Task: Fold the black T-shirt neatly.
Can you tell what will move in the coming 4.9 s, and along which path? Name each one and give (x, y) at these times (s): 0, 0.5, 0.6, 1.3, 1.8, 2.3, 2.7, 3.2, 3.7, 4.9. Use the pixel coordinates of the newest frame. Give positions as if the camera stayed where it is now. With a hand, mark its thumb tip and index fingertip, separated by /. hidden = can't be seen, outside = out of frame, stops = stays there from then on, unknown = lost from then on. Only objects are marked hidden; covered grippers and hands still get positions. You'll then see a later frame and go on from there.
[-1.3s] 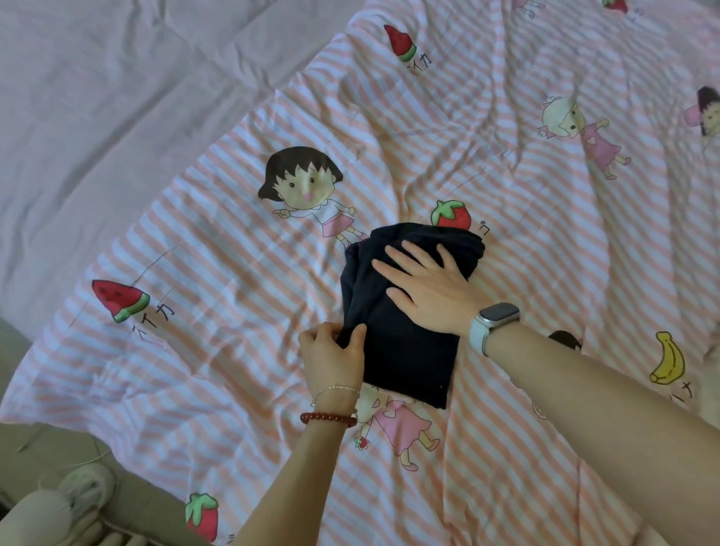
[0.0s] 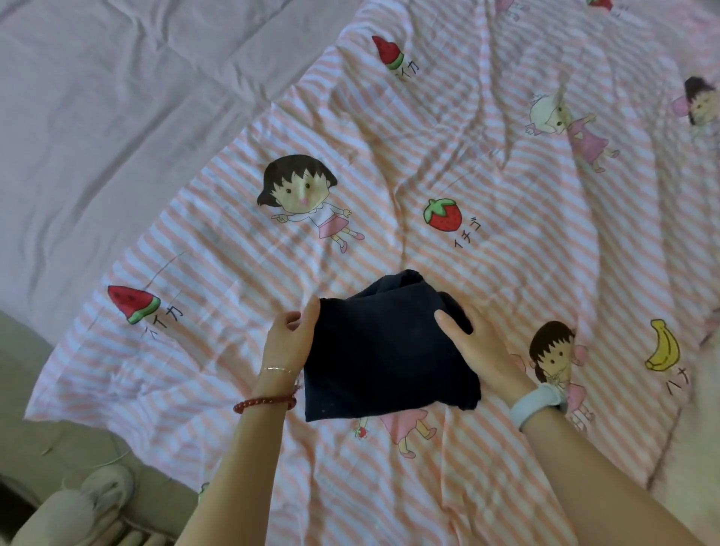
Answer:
folded black T-shirt: (389, 349) (384, 381) (367, 424) outside outside outside outside outside outside outside
left hand: (315, 294)/(308, 315) (301, 350)/(301, 354) (276, 395)/(276, 398) outside outside outside outside outside outside outside
right hand: (433, 310)/(435, 295) (443, 346)/(441, 329) (433, 389)/(431, 363) outside outside outside outside outside outside outside

